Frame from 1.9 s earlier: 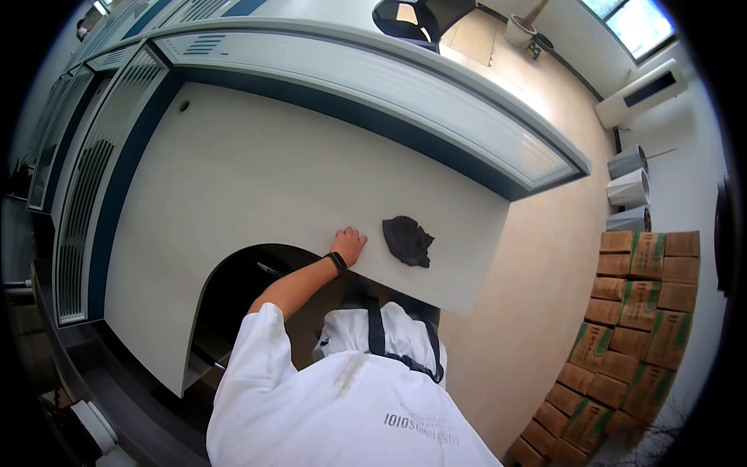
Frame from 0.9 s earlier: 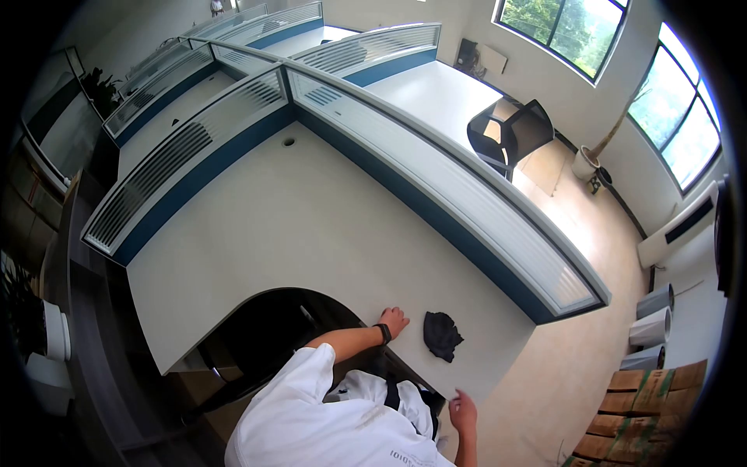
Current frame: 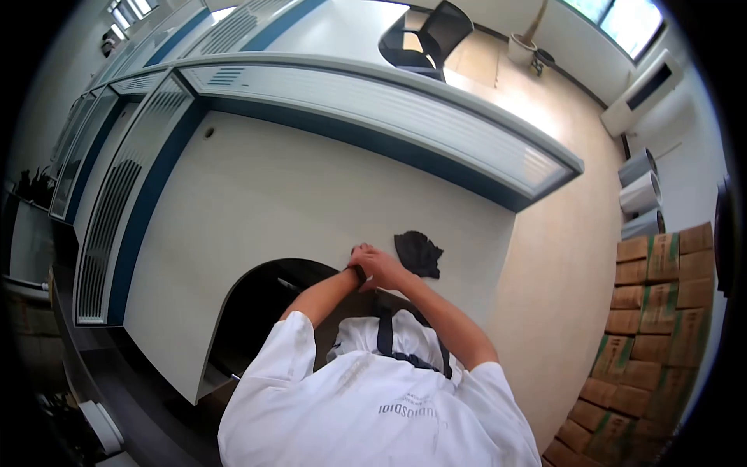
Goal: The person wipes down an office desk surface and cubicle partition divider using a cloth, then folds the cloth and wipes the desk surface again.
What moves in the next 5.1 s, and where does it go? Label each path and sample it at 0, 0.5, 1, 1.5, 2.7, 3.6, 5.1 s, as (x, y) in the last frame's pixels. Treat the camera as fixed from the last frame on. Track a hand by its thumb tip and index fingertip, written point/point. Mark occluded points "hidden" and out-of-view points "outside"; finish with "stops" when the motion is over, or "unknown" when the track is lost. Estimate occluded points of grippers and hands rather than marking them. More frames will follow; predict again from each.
dark gray cloth: (418, 253) (413, 249) (437, 266) (410, 224) (411, 249) (409, 259) (419, 254)
left hand: (376, 270)/(373, 261) (367, 262)/(369, 254) (366, 254)/(366, 249) (364, 250)/(364, 245) (363, 250)/(361, 245) (417, 275)/(427, 258) (420, 259)/(417, 246)
right hand: (363, 290)/(351, 266) (406, 263)/(413, 239) (421, 271)/(432, 251) (396, 222)/(402, 203) (400, 254)/(401, 230) (452, 287)/(453, 285) (455, 287)/(456, 286)

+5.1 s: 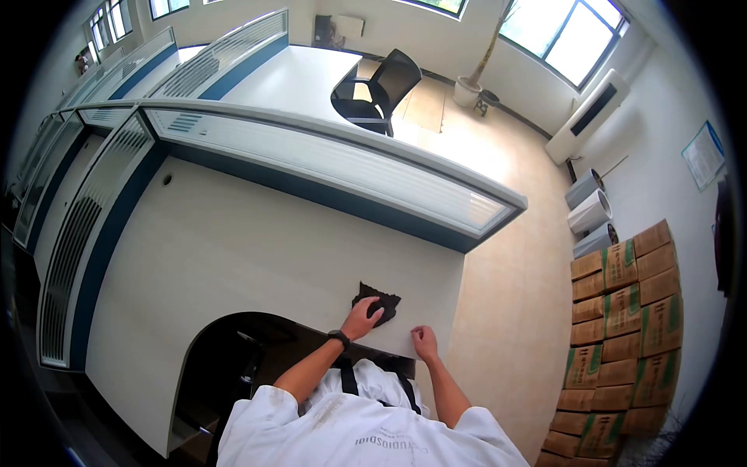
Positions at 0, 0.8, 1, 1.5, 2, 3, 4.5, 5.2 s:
dark gray cloth: (376, 305) (374, 306) (392, 323) (411, 324) (407, 320) (409, 320) (398, 288) (389, 273)
left hand: (378, 310)/(373, 298) (282, 314)/(286, 317) (283, 317)/(285, 316) (285, 315)/(289, 316) (279, 312)/(287, 315) (283, 313)/(288, 315) (286, 316)/(290, 320) (275, 323)/(289, 326)
right hand: (413, 331)/(414, 330) (364, 324)/(364, 304) (384, 340)/(382, 321) (398, 340)/(406, 317) (394, 339)/(402, 311) (393, 339)/(403, 310) (382, 305)/(389, 276) (378, 291)/(381, 259)

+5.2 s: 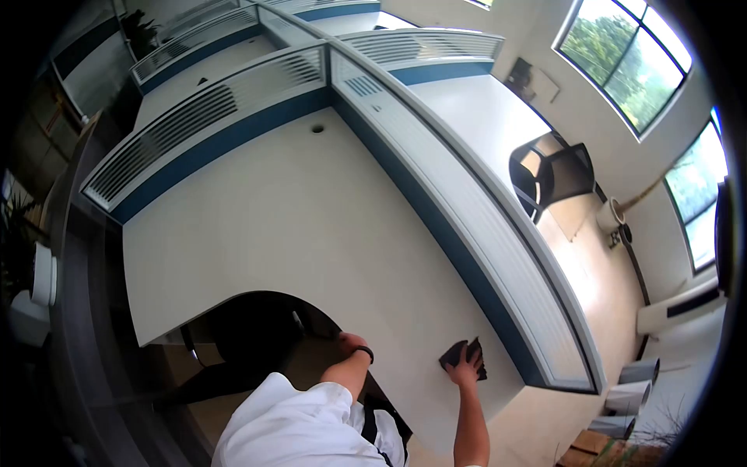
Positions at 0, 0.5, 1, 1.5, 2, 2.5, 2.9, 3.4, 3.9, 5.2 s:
dark gray cloth: (463, 360) (474, 347) (467, 343) (422, 311) (404, 289) (428, 378) (444, 439) (438, 453) (425, 452) (336, 314)
black mesh office chair: (228, 374) (228, 374) (228, 374) (228, 374) (228, 374) (228, 374) (228, 374) (228, 374) (233, 394) (218, 381)
left hand: (340, 331)/(347, 340) (344, 340)/(352, 346) (344, 347)/(355, 353) (342, 349)/(352, 354) (341, 349)/(352, 355) (344, 348)/(351, 355) (343, 409)/(342, 410) (251, 458)/(246, 457) (219, 420)/(220, 417) (147, 381)/(146, 382)
right hand: (443, 367)/(466, 343) (457, 350)/(480, 325) (451, 356)/(465, 329) (407, 328)/(415, 299) (388, 305)/(398, 280) (408, 392)/(422, 370) (427, 449)/(436, 435) (427, 461)/(431, 449) (412, 456)/(421, 441) (322, 303)/(335, 290)

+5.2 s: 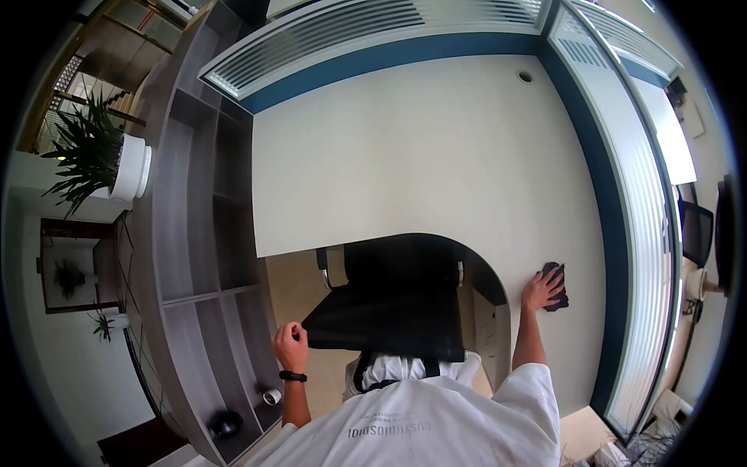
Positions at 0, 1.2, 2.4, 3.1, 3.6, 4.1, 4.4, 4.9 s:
dark gray cloth: (551, 286) (482, 215) (264, 189) (508, 240) (498, 242) (437, 186) (292, 202) (276, 205)
black mesh office chair: (385, 321) (350, 279) (317, 259) (354, 264) (347, 262) (330, 259) (316, 261) (333, 262)
left hand: (300, 326)/(299, 328) (254, 286)/(253, 290) (233, 257)/(232, 261) (236, 252)/(234, 255) (234, 250)/(232, 253) (226, 252)/(225, 256) (224, 252)/(223, 255) (233, 250)/(230, 252)
right hand: (541, 270)/(557, 263) (467, 227)/(494, 203) (277, 223)/(268, 209) (501, 254)/(519, 237) (489, 249)/(506, 230) (420, 194)/(434, 179) (303, 210)/(306, 197) (485, 229)/(492, 214)

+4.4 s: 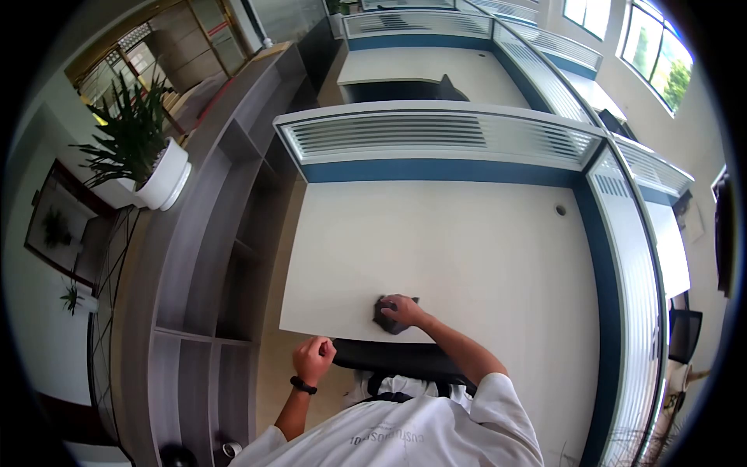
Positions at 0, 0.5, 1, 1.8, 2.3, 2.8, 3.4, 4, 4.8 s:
dark gray cloth: (394, 313) (381, 313) (385, 310) (320, 315) (310, 314) (288, 300) (319, 291) (433, 294) (446, 305)
left hand: (329, 343)/(327, 346) (336, 342)/(332, 343) (397, 326)/(397, 315) (322, 323)/(320, 312) (318, 340)/(314, 324) (301, 325)/(292, 306) (336, 314)/(328, 297) (433, 328)/(440, 311) (343, 327)/(341, 318)
right hand: (388, 313)/(389, 301) (516, 339)/(523, 328) (517, 359)/(529, 345) (515, 356)/(526, 343) (513, 354)/(525, 341) (512, 355)/(524, 342) (512, 355)/(527, 342) (514, 356)/(530, 344) (493, 331)/(498, 319)

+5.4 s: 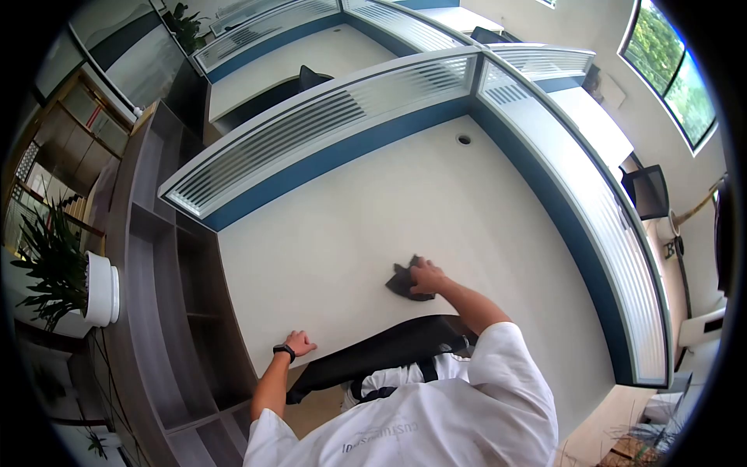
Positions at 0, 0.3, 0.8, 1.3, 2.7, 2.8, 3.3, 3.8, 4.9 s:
dark gray cloth: (410, 280) (490, 291) (496, 307) (498, 305) (435, 154) (434, 148) (399, 168) (427, 278) (379, 176)
left hand: (316, 347)/(307, 342) (316, 348)/(306, 343) (319, 344)/(306, 342) (366, 280)/(363, 280) (374, 260)/(371, 260) stops
right hand: (414, 291)/(416, 278) (484, 299)/(494, 283) (496, 314)/(505, 299) (498, 310)/(504, 297) (430, 150)/(435, 144) (427, 144)/(434, 138) (398, 170)/(400, 164) (427, 288)/(428, 277) (370, 178)/(379, 173)

